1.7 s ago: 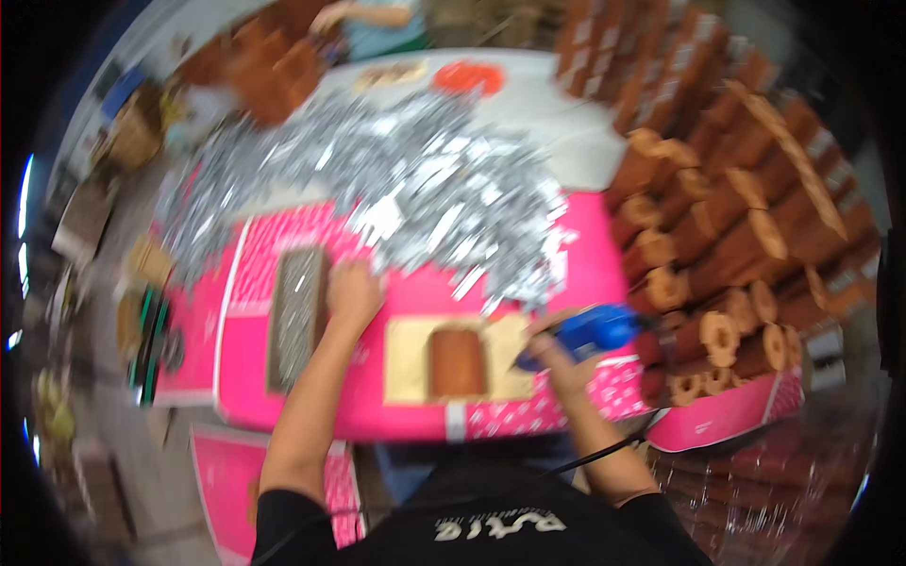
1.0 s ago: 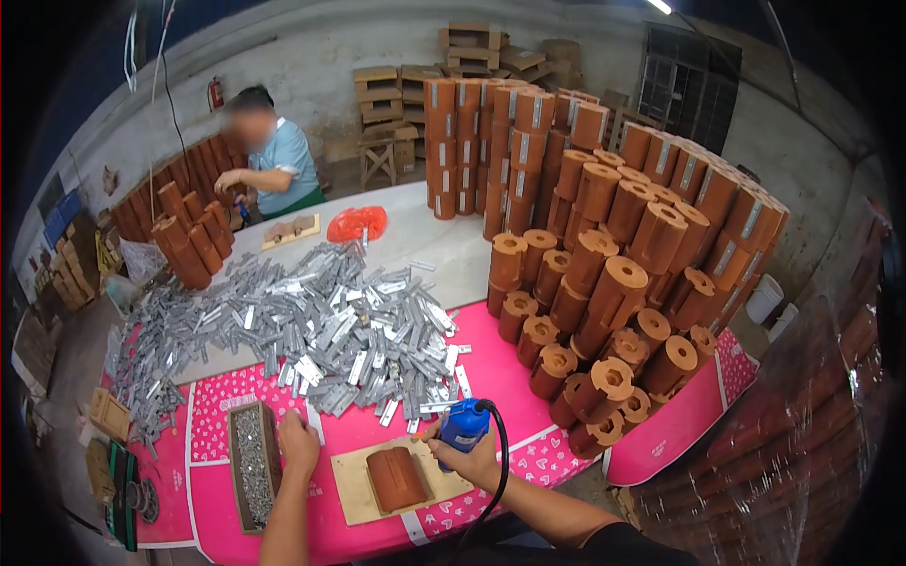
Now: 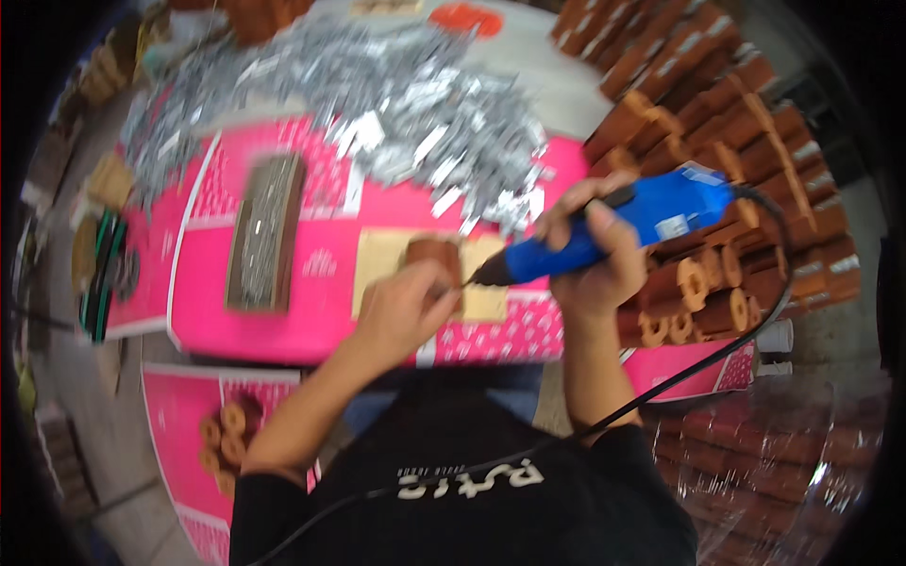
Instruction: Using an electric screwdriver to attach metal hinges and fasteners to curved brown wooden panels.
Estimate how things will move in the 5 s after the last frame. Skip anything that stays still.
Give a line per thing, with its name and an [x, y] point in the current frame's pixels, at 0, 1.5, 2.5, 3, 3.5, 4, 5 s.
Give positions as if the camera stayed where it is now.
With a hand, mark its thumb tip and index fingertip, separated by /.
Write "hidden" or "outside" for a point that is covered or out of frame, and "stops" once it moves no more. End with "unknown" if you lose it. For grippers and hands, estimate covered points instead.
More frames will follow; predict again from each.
blue electric screwdriver: [623, 224] [595, 222] [580, 225] [583, 246] [585, 250] [584, 254] [582, 257]
flat metal hinge plate: hidden hidden hidden hidden hidden [368, 147] [438, 236]
left hand: [453, 296]/[440, 288] [456, 261]/[445, 256] [387, 186]/[369, 173] [388, 200]/[383, 177] [390, 190]/[373, 193] [376, 154]/[369, 154] [440, 226]/[430, 215]
right hand: [600, 213]/[606, 182] [603, 203]/[607, 185] [601, 203]/[600, 199] [590, 225]/[594, 217] [584, 229]/[588, 220] [583, 234]/[587, 223] [578, 240]/[581, 226]

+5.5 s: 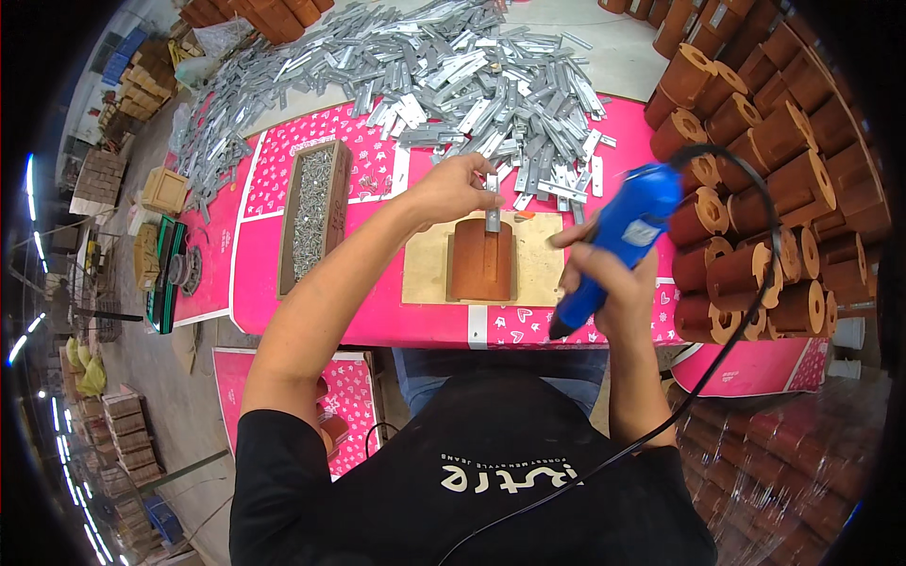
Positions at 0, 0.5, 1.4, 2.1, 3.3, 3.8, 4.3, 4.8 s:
blue electric screwdriver: [620, 243] [484, 323] [476, 342] [676, 258] [638, 188] [625, 180] [607, 175] [615, 186]
flat metal hinge plate: [491, 204] [492, 207] [493, 250] stops
left hand: [500, 203]/[489, 179] [498, 206]/[488, 179] [494, 258]/[487, 217] [446, 265]/[453, 237] [496, 259]/[496, 244] [509, 258]/[497, 232] [507, 254]/[499, 234] [485, 241]/[478, 207]
right hand: [584, 253]/[581, 232] [504, 347]/[505, 309] [498, 360]/[508, 335] [662, 242]/[666, 211] [643, 158]/[644, 130] [600, 159]/[612, 132] [568, 155]/[581, 134] [589, 189]/[607, 137]

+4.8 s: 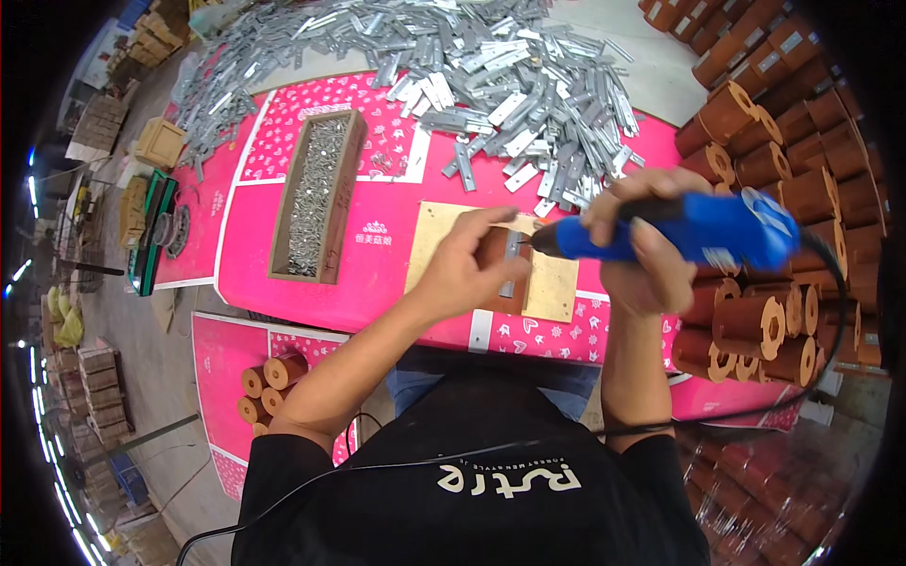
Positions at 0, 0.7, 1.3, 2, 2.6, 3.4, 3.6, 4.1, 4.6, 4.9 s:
blue electric screwdriver: [672, 233] [679, 295] [678, 297] [688, 290] [690, 289] [673, 269] [668, 271] [651, 271] [704, 307] [650, 276]
left hand: [502, 247]/[499, 209] [405, 195]/[405, 191] [408, 184]/[413, 176] [488, 279]/[491, 279] [496, 273]/[502, 275] [511, 298]/[505, 272] [514, 298]/[506, 273] [515, 297]/[508, 273] [436, 217]/[430, 193] [425, 157]/[415, 144]
right hand: [645, 230]/[675, 179] [659, 287]/[685, 248] [659, 287]/[683, 251] [735, 285]/[741, 246] [734, 282]/[740, 243] [620, 253]/[653, 214] [598, 256]/[636, 219] [576, 261]/[608, 216] [659, 314]/[700, 260] [610, 259]/[632, 237]

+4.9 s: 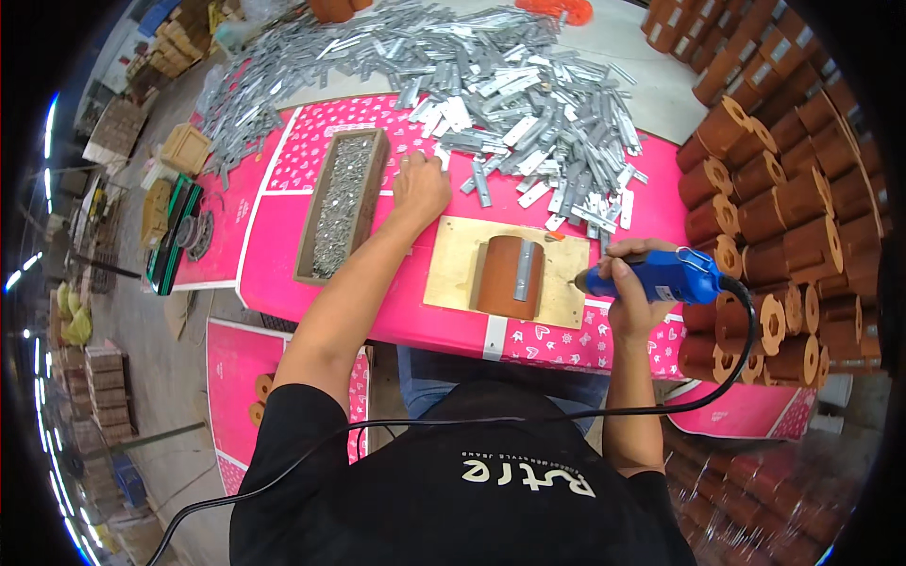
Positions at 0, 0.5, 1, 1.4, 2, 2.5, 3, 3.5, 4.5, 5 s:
blue electric screwdriver: [654, 277] [666, 284] [669, 290] [671, 279] [652, 257] [690, 341] [660, 351] [676, 318] [707, 326] [699, 321]
brown wooden cylinder: [510, 277] [517, 272] [522, 253] [417, 346] [327, 393] [299, 376] stops
brown wooden cylinder: [796, 200] [796, 200] [796, 200] [796, 200] [796, 200] [796, 200] [796, 200] [836, 261] [521, 278] [512, 276]
flat metal hinge plate: [524, 270] [543, 267] [556, 227] [390, 346] hidden hidden hidden hidden hidden hidden
left hand: [449, 176]/[440, 164] [496, 316]/[504, 228] [494, 299]/[529, 279] [428, 384]/[393, 337] [318, 399]/[331, 395] [367, 321]/[362, 313] [807, 267]/[824, 215] [815, 290]/[824, 226] [506, 326]/[531, 285] [508, 320]/[521, 248]
right hand: [617, 263]/[637, 243] [643, 271]/[663, 250] [643, 273]/[664, 255] [652, 262]/[662, 243] [637, 233]/[645, 218] [656, 315]/[682, 306] [633, 323]/[657, 314] [646, 300]/[659, 293] [689, 304]/[712, 292] [684, 301]/[707, 289]

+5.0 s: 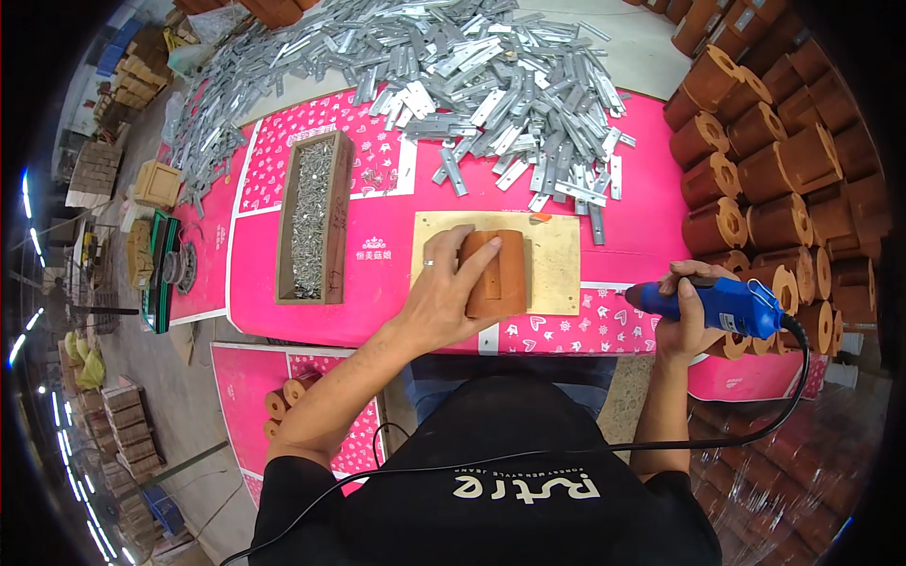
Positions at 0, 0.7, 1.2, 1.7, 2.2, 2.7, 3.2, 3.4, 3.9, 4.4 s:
blue electric screwdriver: [705, 303] [689, 300] [689, 303] [700, 296] [708, 255] [634, 193] [624, 176] [611, 156] [582, 171] [570, 186]
flat metal hinge plate: [453, 171] [462, 175] [494, 227] [492, 261] stops
left hand: [498, 316]/[501, 241] [468, 163]/[458, 155] [504, 215]/[498, 196] [411, 176]/[403, 170] [465, 242]/[459, 240] [485, 277]/[476, 268] [488, 272]/[485, 264] [488, 254]/[486, 243] [504, 260]/[494, 223] [507, 261]/[494, 227]
right hand: [687, 282]/[712, 265] [647, 278]/[678, 260] [653, 280]/[681, 265] [669, 274]/[693, 259] [752, 241]/[753, 199] [666, 160]/[658, 116] [637, 140]/[626, 100] [584, 133]/[582, 98] [503, 180]/[522, 121] [465, 208]/[485, 154]

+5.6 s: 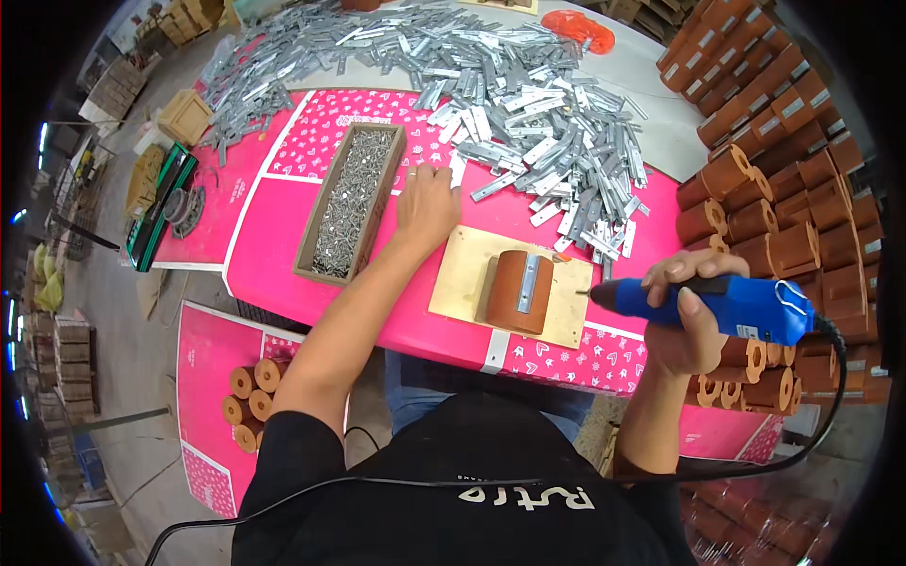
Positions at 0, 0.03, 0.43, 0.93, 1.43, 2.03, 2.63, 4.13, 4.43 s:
blue electric screwdriver: [708, 304] [706, 308] [708, 304] [674, 274] [672, 272] [648, 234] [635, 234] [640, 259] hidden
brown wooden cylinder: [520, 291] [520, 291] [520, 291] [520, 291] [520, 291] [520, 291] [520, 291] [532, 311] [507, 289]
left hand: [454, 191]/[447, 176] [451, 188]/[445, 175] [466, 188]/[461, 183] [515, 312]/[512, 290] [519, 314]/[514, 292] [533, 314]/[526, 266] [528, 316]/[521, 270] [537, 331]/[544, 276] [479, 340]/[463, 290]
right hand: [688, 306]/[717, 270] [689, 307]/[716, 273] [703, 299]/[718, 262] [694, 268]/[696, 222] [696, 266]/[695, 220] [587, 238]/[606, 192] [551, 247]/[573, 201] [625, 252]/[642, 242] [565, 211]/[571, 198]

